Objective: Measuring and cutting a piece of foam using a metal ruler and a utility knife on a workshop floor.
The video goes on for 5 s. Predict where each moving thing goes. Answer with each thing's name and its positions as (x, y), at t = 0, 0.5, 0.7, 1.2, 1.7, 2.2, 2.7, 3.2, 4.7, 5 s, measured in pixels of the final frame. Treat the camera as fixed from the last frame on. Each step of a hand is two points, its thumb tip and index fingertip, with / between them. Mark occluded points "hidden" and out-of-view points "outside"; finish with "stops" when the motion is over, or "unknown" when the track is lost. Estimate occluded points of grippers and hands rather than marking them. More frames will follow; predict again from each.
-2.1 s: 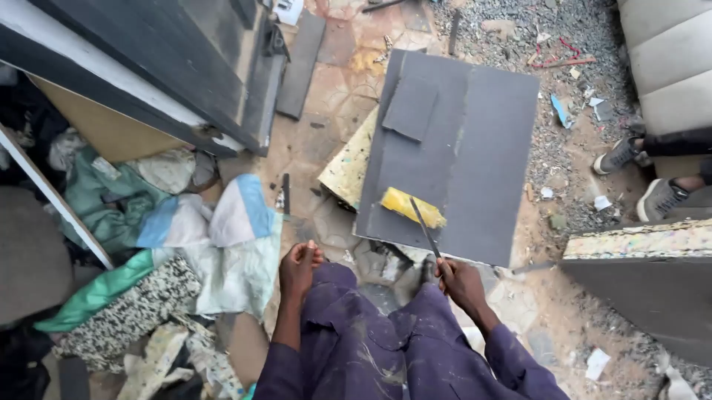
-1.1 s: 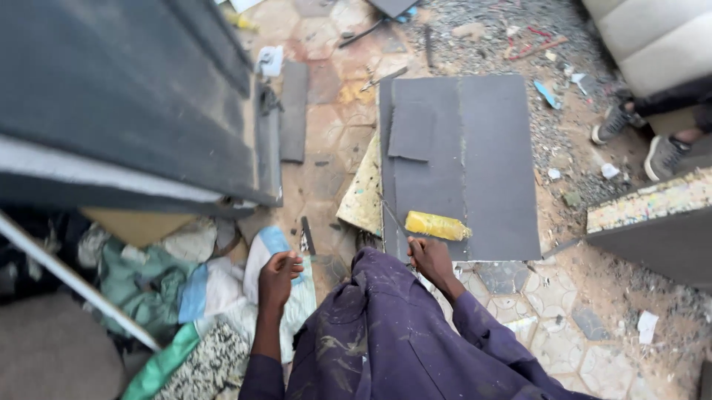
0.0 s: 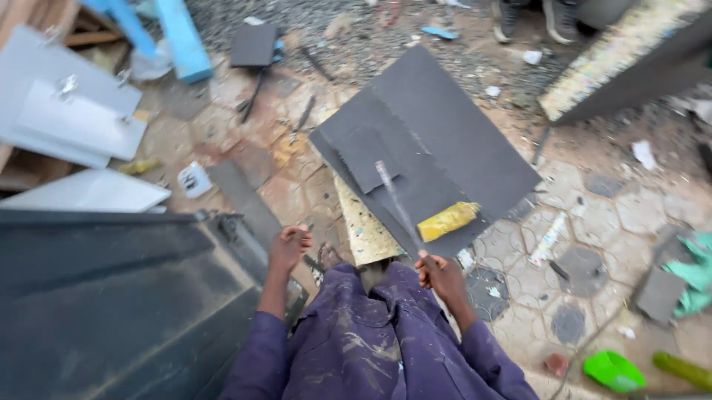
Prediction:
long thin metal blade: (403, 212) (433, 225) (442, 229) (373, 157) (352, 151) (341, 137) (339, 142) (345, 148) stops
left hand: (310, 228)/(310, 231) (338, 201)/(337, 207) (347, 192)/(343, 198) (344, 144)/(340, 150) (350, 137)/(343, 146) (346, 127)/(338, 136) (339, 120)/(334, 128) (350, 152)/(347, 156) (331, 109)/(332, 113) (331, 112)/(330, 126)
right hand: (422, 254)/(418, 270) (445, 258)/(434, 271) (449, 262)/(439, 275) (378, 196)/(364, 216) (359, 189)/(344, 211) (356, 180)/(340, 203) (373, 196)/(372, 202) (344, 183)/(339, 186) stops

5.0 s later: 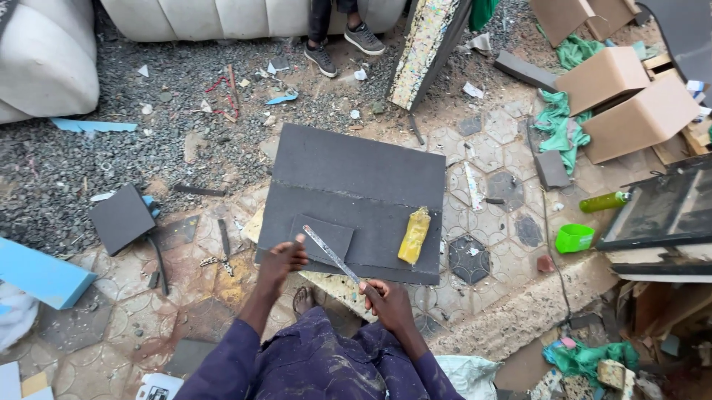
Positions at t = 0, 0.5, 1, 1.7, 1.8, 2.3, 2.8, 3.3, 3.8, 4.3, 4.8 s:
long thin metal blade: (334, 257) (329, 260) (350, 228) (496, 235) (539, 243) (371, 235) (326, 170) (315, 249) (308, 266) (322, 251) (323, 251)
left hand: (301, 241)/(304, 251) (327, 253)/(328, 268) (282, 230)/(271, 225) (293, 241)/(296, 247) (293, 240)/(296, 246) (320, 246)/(322, 252) (294, 253)/(300, 258) (323, 250)/(325, 261) (282, 231)/(281, 239) (286, 252)/(282, 244) (323, 251)/(326, 261)
right hand: (361, 284)/(359, 294) (355, 284)/(353, 293) (368, 261)/(363, 263) (495, 241)/(479, 243) (526, 245)/(524, 241) (381, 253)/(370, 258) (331, 189)/(322, 209) (342, 284)/(346, 301) (332, 290)/(340, 307) (349, 285)/(355, 303) (347, 286)/(352, 304)

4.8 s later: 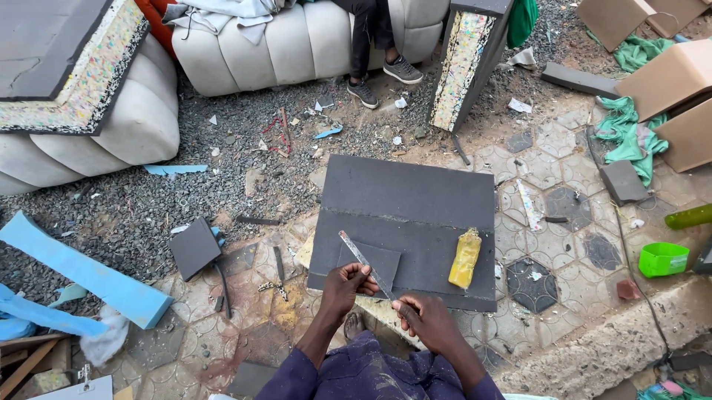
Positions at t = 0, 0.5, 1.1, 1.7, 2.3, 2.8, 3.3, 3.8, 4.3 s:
long thin metal blade: (369, 268) (388, 259) (384, 257) (364, 272) (366, 273) (375, 264) (556, 330) outside outside
left hand: (370, 268)/(374, 278) (364, 276)/(372, 277) (366, 273)/(369, 275) (380, 278)/(376, 286) (371, 267)/(378, 286) (394, 284)/(390, 302) (410, 274)/(413, 295) (541, 308)/(531, 324) (524, 300)/(518, 316)
right hand: (394, 302)/(400, 321) (403, 292)/(406, 311) (400, 291)/(403, 308) (392, 304)/(399, 320) (385, 303)/(394, 324) (397, 294)/(400, 314) (546, 353)/(529, 363) outside outside

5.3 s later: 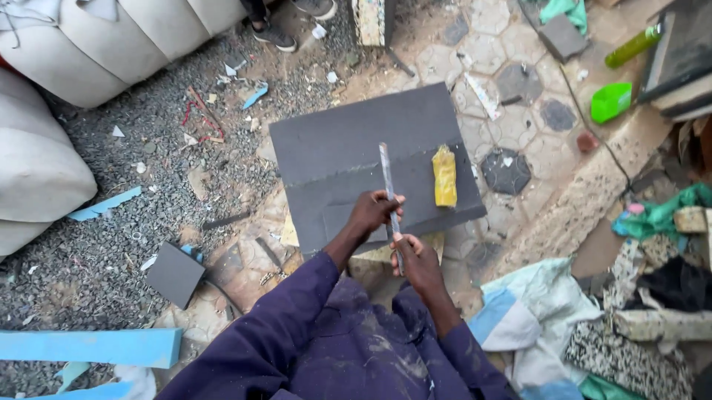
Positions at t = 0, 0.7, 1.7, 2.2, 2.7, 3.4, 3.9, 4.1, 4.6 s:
long thin metal blade: (390, 197) (468, 193) (354, 233) (305, 250) (307, 250) (314, 254) (246, 334) (269, 282) (249, 296)
left hand: (401, 202)/(400, 204) (346, 224)/(350, 228) (347, 240)/(349, 244) (352, 242)/(354, 246) (351, 243)/(354, 248) (350, 246)/(353, 253) (345, 252)/(348, 259) stops
right hand: (396, 234)/(391, 247) (432, 238)/(424, 233) (334, 277)/(330, 266) (341, 277)/(346, 271) (339, 276)/(346, 275) (344, 276)/(350, 278) (277, 320)/(276, 325) (307, 291)/(309, 304) (311, 286)/(318, 308)

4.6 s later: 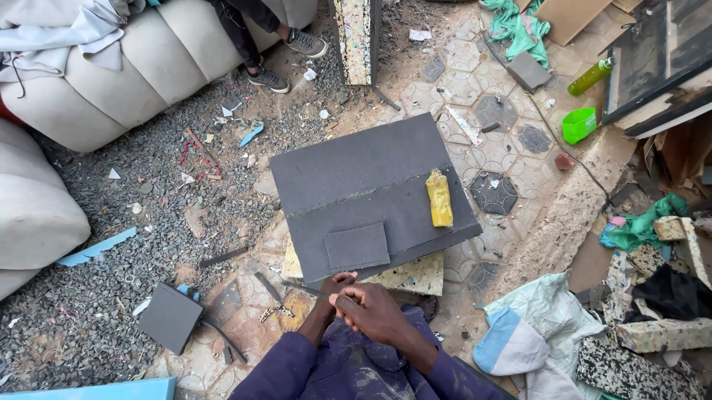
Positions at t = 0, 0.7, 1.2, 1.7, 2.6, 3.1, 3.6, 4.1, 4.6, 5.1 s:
long thin metal blade: (275, 309) (244, 333) (229, 330) (215, 328) (269, 224) (319, 260) (309, 265) (297, 249) (321, 251) (351, 211)
left hand: (358, 273)/(357, 280) (354, 271)/(355, 276) (353, 272)/(356, 277) (353, 275)/(356, 278) (344, 281)/(348, 279) (332, 281)/(338, 281) (342, 274)/(348, 275) (356, 278)/(356, 281) stops
right hand: (332, 298)/(340, 319) (297, 323)/(306, 338) (292, 333)/(312, 350) (303, 318)/(315, 336) (334, 274)/(340, 301) (340, 275)/(346, 303) (336, 277)/(339, 307) (345, 285)/(345, 315) (352, 282)/(352, 308) (376, 265)/(370, 292)

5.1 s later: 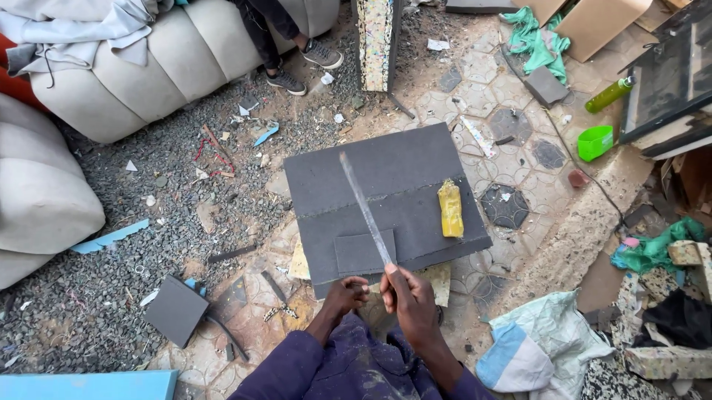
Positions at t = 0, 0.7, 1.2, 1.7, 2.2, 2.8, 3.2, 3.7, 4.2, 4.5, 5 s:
long thin metal blade: (367, 214) (377, 235) (402, 186) (396, 207) (320, 208) (290, 192) (309, 178) (363, 193) (330, 175) (278, 141) (260, 172)
left hand: (367, 286)/(367, 284) (347, 282)/(354, 291) (351, 304)/(356, 305) (329, 317)/(339, 326) (277, 290)/(282, 299) (259, 265)/(263, 272) (273, 269)/(273, 265) (274, 238)/(279, 251) (261, 225)/(264, 236) (240, 215)/(246, 225) (234, 228)/(238, 235)
right hand: (389, 269)/(381, 296) (399, 280)/(390, 306) (422, 266)/(412, 293) (389, 295)/(382, 308) (304, 279)/(301, 283) (278, 265)/(277, 273) (294, 245)/(290, 252) (336, 253)/(327, 259) (319, 229)/(314, 243) (272, 199)/(271, 216) (267, 221)/(268, 239)

